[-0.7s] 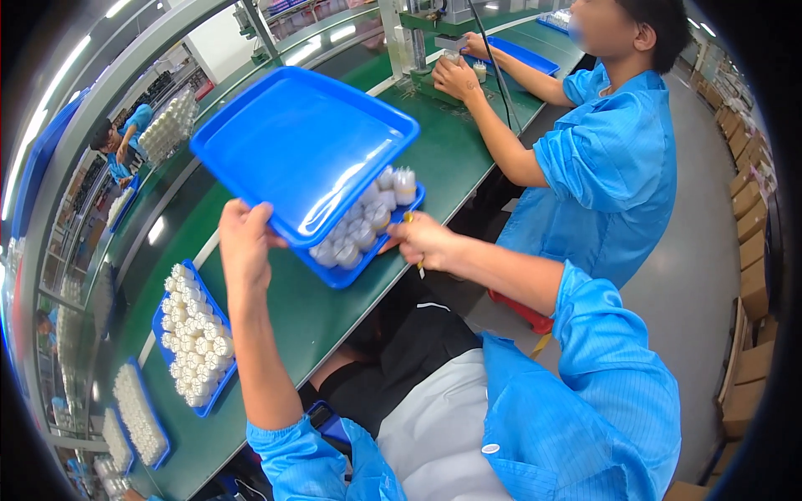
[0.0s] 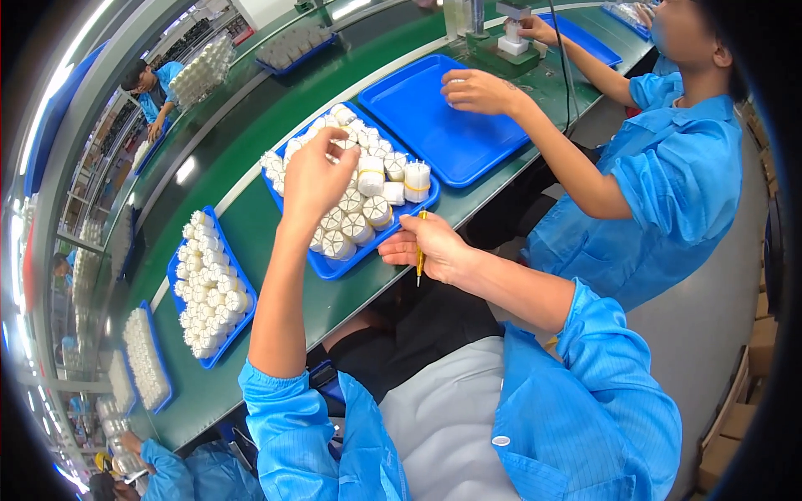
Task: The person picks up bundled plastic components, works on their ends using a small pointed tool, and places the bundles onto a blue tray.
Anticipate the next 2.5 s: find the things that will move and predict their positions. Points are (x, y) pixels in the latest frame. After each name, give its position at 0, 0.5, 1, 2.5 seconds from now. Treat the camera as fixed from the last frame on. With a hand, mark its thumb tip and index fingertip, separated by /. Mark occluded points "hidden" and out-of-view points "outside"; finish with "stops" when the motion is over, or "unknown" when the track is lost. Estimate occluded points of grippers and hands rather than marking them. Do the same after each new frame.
blue tray full of white bundles: (351, 190) (345, 194) (326, 201) (326, 201)
white plastic bundle with yellow band: (371, 175) (355, 166) (313, 281) (327, 343)
left hand: (358, 150)/(342, 140) (362, 162)/(344, 151) (282, 283)/(313, 268) (353, 356)/(322, 316)
right hand: (403, 216)/(393, 226) (403, 217)/(388, 225) (378, 247)/(368, 241) (355, 289)/(348, 283)

